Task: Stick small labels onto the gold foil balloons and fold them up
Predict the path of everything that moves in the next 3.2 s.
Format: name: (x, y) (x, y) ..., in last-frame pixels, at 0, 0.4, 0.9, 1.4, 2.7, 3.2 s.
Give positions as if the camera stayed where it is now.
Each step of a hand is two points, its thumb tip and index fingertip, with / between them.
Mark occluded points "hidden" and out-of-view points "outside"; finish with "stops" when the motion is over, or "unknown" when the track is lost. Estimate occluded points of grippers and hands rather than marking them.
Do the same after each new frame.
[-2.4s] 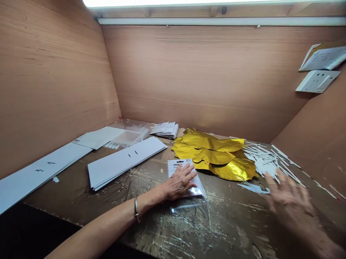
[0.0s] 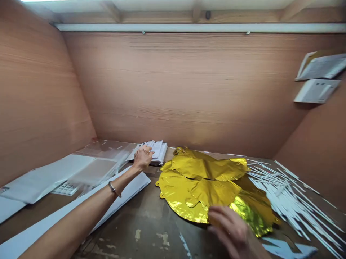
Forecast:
gold foil balloon: (203, 171) (209, 173) (207, 168) (221, 164) (211, 243) (213, 233)
left hand: (154, 153)/(153, 153) (200, 186)/(201, 183) (217, 197)/(215, 183) (220, 164)/(214, 147) (253, 204)/(247, 189) (224, 178)/(226, 190)
right hand: (219, 216)/(212, 205) (231, 183)/(228, 174) (241, 156)/(243, 154) (243, 141)/(240, 142) (296, 163)/(270, 151) (276, 197)/(268, 185)

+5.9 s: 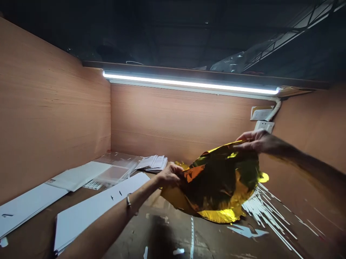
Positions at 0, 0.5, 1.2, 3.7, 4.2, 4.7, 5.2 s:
gold foil balloon: (216, 180) (194, 208) (194, 224) (182, 232) (194, 243) (180, 244) (177, 244)
left hand: (188, 187)/(189, 182) (174, 210)/(176, 205) (202, 189)/(196, 183) (154, 190)/(151, 191) outside outside outside
right hand: (234, 147)/(237, 144) (217, 197)/(225, 183) (218, 195)/(216, 180) unknown

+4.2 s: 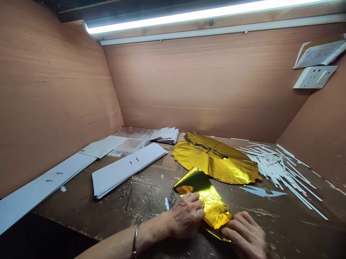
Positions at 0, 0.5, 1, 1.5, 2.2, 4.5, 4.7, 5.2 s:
gold foil balloon: (204, 198) (191, 198) (189, 198) (189, 193) (191, 185) hidden (194, 195) (192, 198)
white printed packaging card: (131, 165) (131, 165) (131, 165) (131, 165) (131, 165) (157, 172) (166, 184) (171, 180)
left hand: (205, 222)/(201, 219) (194, 257)/(192, 227) (193, 243)/(183, 229) (188, 230)/(190, 203) (180, 190)/(185, 183) (139, 180)/(142, 178) (151, 189)/(158, 183) (153, 168)/(152, 162)
right hand: (232, 236)/(224, 236) (184, 193)/(185, 191) (174, 197)/(176, 189) (192, 182)/(186, 179) (200, 193)/(197, 193) unknown

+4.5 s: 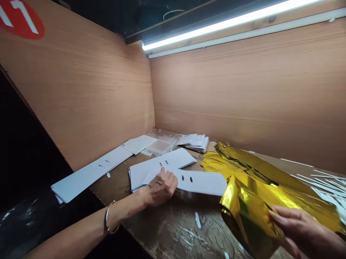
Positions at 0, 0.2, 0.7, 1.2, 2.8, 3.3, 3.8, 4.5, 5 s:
white printed packaging card: (188, 181) (199, 198) (204, 195) (229, 217) hidden hidden (241, 191) (241, 198) (268, 235)
clear plastic bag: hidden hidden hidden hidden (164, 144) (166, 142) (205, 188) (210, 194) (207, 191)
left hand: (170, 185)/(172, 183) (182, 198)/(189, 194) (186, 176)/(184, 169) (221, 238)/(222, 218) (164, 147)/(163, 148) (163, 135)/(163, 138) (216, 209)/(214, 208) (204, 201)/(199, 194) (205, 196)/(199, 199)

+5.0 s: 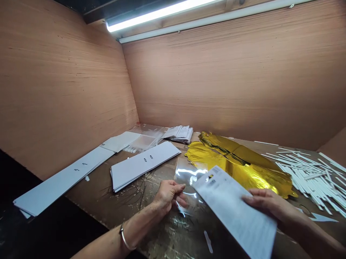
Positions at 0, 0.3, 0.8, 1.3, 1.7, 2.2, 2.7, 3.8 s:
white printed packaging card: (237, 210) (205, 242) (209, 221) (209, 211) (210, 211) (212, 195) (208, 193) (209, 188)
clear plastic bag: (189, 180) (193, 184) (189, 180) (191, 175) (193, 171) (203, 167) (208, 191) (209, 188)
left hand: (186, 185)/(181, 189) (187, 181)/(182, 189) (179, 178)/(175, 186) (182, 170)/(181, 178) (183, 170)/(185, 181) (197, 172)/(199, 170) (203, 181)/(207, 179) (199, 190)/(205, 189)
right hand: (241, 197)/(239, 205) (226, 243)/(232, 251) (220, 209)/(217, 219) (222, 205)/(223, 214) (223, 203)/(225, 214) (226, 194)/(223, 197) (228, 184)/(225, 179) (222, 195)/(214, 193)

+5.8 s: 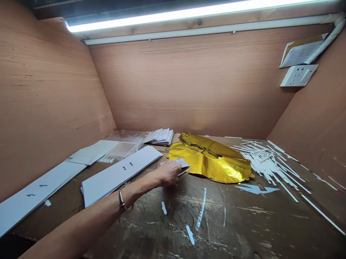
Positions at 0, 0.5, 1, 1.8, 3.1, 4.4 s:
white printed packaging card: (180, 166) (179, 168) (176, 169) (177, 179) (179, 186) (179, 186)
clear plastic bag: (180, 168) (180, 169) (177, 171) (178, 182) (179, 192) (180, 191)
thin white straw: (323, 214) (220, 184) (202, 181) (193, 191) hidden hidden
left hand: (176, 175)/(178, 175) (187, 181)/(189, 182) (186, 181)/(187, 182) unknown

